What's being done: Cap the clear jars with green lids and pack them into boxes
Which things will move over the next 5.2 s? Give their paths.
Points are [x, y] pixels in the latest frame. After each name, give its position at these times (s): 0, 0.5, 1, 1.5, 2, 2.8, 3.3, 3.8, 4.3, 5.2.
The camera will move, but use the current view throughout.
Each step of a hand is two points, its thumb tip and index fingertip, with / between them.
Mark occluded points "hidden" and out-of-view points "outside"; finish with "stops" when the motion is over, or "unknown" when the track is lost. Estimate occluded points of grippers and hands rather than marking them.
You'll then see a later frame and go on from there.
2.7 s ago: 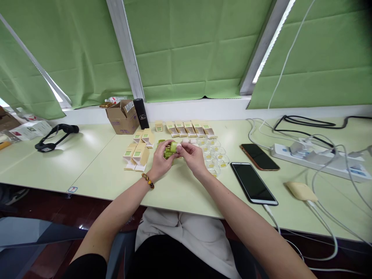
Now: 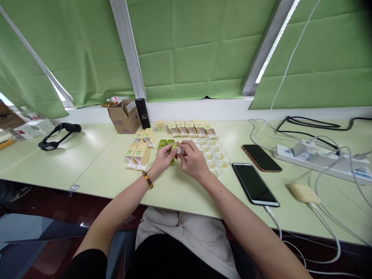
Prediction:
green jar lid: [174, 148] [173, 147] [172, 147] [171, 148] [172, 150] [180, 148] [182, 147] [179, 147] [174, 147] [168, 139]
small white cylindrical insert: [179, 150] [177, 149] [175, 150] [175, 149] [175, 149] [174, 147] [175, 149] [176, 150] [176, 151] [169, 143]
clear plastic jar: [216, 173] [216, 173] [216, 173] [216, 173] [216, 173] [216, 173] [216, 173] [216, 173] [216, 173] [182, 146]
left hand: [178, 149]/[181, 144] [178, 151]/[179, 142] [178, 150]/[177, 143] [176, 150]/[176, 142] [180, 150]/[180, 145] [172, 145]/[182, 151] [175, 146]/[178, 143] [178, 154]/[181, 141] [175, 153]/[172, 143] [166, 141]/[164, 139]
right hand: [181, 153]/[176, 147] [179, 153]/[175, 143] [178, 153]/[175, 146] [179, 154]/[173, 146] [179, 154]/[173, 142] [176, 152]/[183, 139] [176, 149]/[185, 137] [180, 145]/[188, 133] [205, 146]/[201, 144] [184, 145]/[187, 147]

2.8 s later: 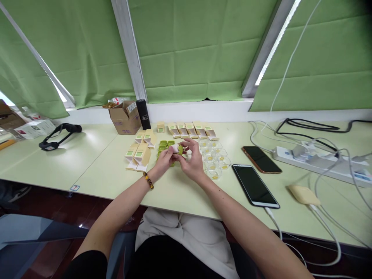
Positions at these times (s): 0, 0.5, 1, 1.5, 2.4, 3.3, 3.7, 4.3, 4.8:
green jar lid: [180, 149] [182, 148] [180, 148] [175, 148] [169, 140] [165, 141] [168, 142] [174, 145] [175, 148]
small white cylindrical insert: [175, 148] [176, 149] [176, 151] [177, 152] [170, 144] [169, 143] [172, 145] hidden hidden
clear plastic jar: [213, 174] [213, 174] [213, 174] [213, 174] [183, 147] [180, 154] [183, 152] [177, 154] [177, 154]
left hand: [172, 146]/[182, 152] [175, 147]/[178, 144] [179, 155]/[182, 142] [176, 154]/[173, 144] [167, 142]/[165, 140] [167, 146]/[160, 137] [169, 145]/[163, 135] [174, 149]/[170, 140] [175, 153]/[172, 144]
right hand: [177, 153]/[183, 140] [177, 150]/[186, 138] [181, 146]/[188, 134] [205, 147]/[201, 145] [185, 146]/[188, 148] [178, 160]/[180, 147] [185, 148]/[187, 145] [181, 152]/[183, 147] [181, 152]/[183, 147]

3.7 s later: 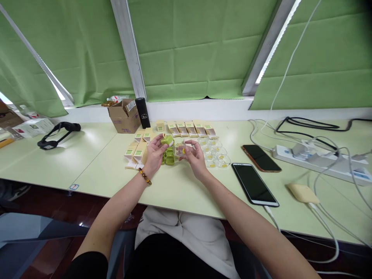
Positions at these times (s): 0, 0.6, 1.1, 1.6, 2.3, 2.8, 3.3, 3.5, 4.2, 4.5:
green jar lid: [167, 141] [173, 144] [175, 147] [176, 147] [180, 145] [181, 145] [187, 142] [184, 142] [183, 159] [184, 164]
clear plastic jar: [182, 150] [177, 153] [176, 153] [176, 153] [179, 150] [179, 149] [189, 148] [186, 147] [183, 164] [184, 169]
left hand: [168, 144]/[162, 134] [173, 148]/[170, 139] [174, 152]/[171, 142] [173, 151]/[173, 141] [180, 151]/[176, 143] [178, 150]/[174, 143] [171, 145]/[173, 144] [172, 145]/[173, 143] [185, 167]/[186, 156] [185, 173]/[189, 162]
right hand: [184, 147]/[186, 144] [180, 151]/[182, 146] [181, 151]/[183, 146] [182, 150]/[184, 145] [184, 147]/[184, 141] [176, 154]/[181, 139] [194, 142]/[188, 144] [190, 145]/[190, 140] [197, 151]/[202, 138] [197, 149]/[203, 138]

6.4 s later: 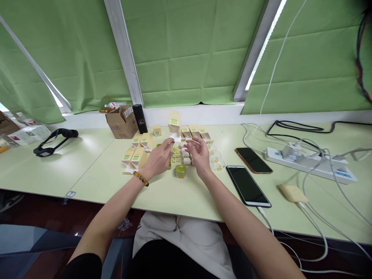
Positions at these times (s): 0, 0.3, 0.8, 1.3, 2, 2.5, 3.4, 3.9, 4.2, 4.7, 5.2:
small cream cardboard box: [174, 126] [190, 138] [187, 139] [178, 150] [179, 159] [177, 147] [174, 148] [173, 149] [174, 149] [177, 149] [173, 147]
left hand: [171, 153]/[177, 143] [171, 166]/[180, 160] [183, 150]/[175, 136] [172, 151]/[171, 140] [171, 159]/[173, 158] [176, 158]/[168, 142] [176, 155]/[174, 143] [175, 154]/[174, 144] [177, 154]/[175, 145] [182, 168]/[178, 140] [176, 155]/[173, 141]
right hand: [189, 142]/[193, 139] [192, 140]/[195, 138] [186, 144]/[195, 138] [183, 151]/[182, 141] [181, 163]/[186, 159] [183, 154]/[191, 140] [183, 155]/[181, 144] [182, 154]/[181, 144] [183, 153]/[182, 145] [186, 150]/[185, 142] [182, 155]/[181, 145]

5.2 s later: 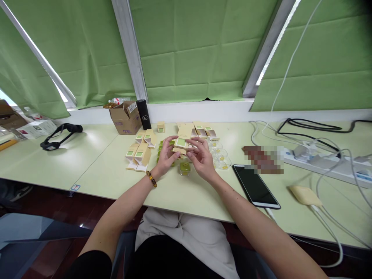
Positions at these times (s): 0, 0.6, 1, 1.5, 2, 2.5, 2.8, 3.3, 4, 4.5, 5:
green jar lid: [185, 167] [185, 167] [185, 167] [185, 167] [185, 167] [185, 167] [185, 167] [184, 165] [198, 146] stops
clear plastic jar: [185, 172] [185, 172] [185, 172] [185, 172] [185, 172] [185, 172] [185, 172] [184, 171] [196, 151] stops
small cream cardboard box: [183, 141] [181, 141] [182, 140] [182, 140] [181, 139] [178, 133] [170, 136] [166, 137] [177, 149] [185, 165] [185, 166]
left hand: [181, 152]/[177, 138] [180, 151]/[175, 139] [182, 152]/[177, 140] [181, 152]/[177, 141] [181, 151]/[178, 141] [177, 147]/[175, 135] [175, 144]/[172, 137] [170, 142]/[163, 134] [179, 155]/[172, 143] [184, 175]/[181, 153] [181, 162]/[186, 157]
right hand: [187, 152]/[186, 142] [184, 155]/[184, 143] [184, 153]/[185, 142] [186, 152]/[185, 142] [187, 151]/[185, 142] [184, 158]/[179, 145] [182, 161]/[176, 163] [187, 162]/[186, 159] [196, 150]/[195, 144] [200, 145]/[200, 138] [199, 147]/[198, 140]

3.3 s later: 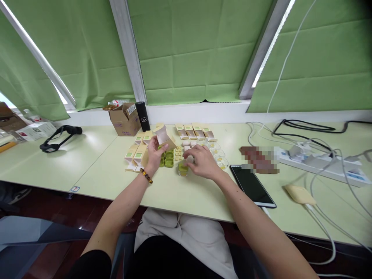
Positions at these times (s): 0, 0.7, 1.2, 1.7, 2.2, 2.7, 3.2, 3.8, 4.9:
green jar lid: [183, 166] [196, 147] [200, 144] [197, 145] [188, 151] [185, 152] [182, 160] [179, 165] [181, 166]
clear plastic jar: [183, 172] [194, 152] [196, 149] [193, 149] [184, 154] [182, 156] [181, 165] hidden hidden
small cream cardboard box: [164, 139] [175, 150] [183, 166] [183, 167] stops
left hand: [169, 144]/[162, 135] [177, 156]/[170, 144] [183, 175]/[180, 154] [179, 162]/[184, 158] [180, 160]/[180, 157] [172, 160]/[178, 152] [169, 163]/[178, 151] [170, 163]/[179, 151] [174, 159]/[178, 151]
right hand: [185, 162]/[184, 159] [193, 151]/[193, 145] [198, 146]/[197, 140] [197, 148]/[196, 141] [187, 154]/[184, 146] [184, 156]/[181, 149] [183, 165]/[183, 159] [183, 162]/[182, 165] [189, 157]/[189, 147]

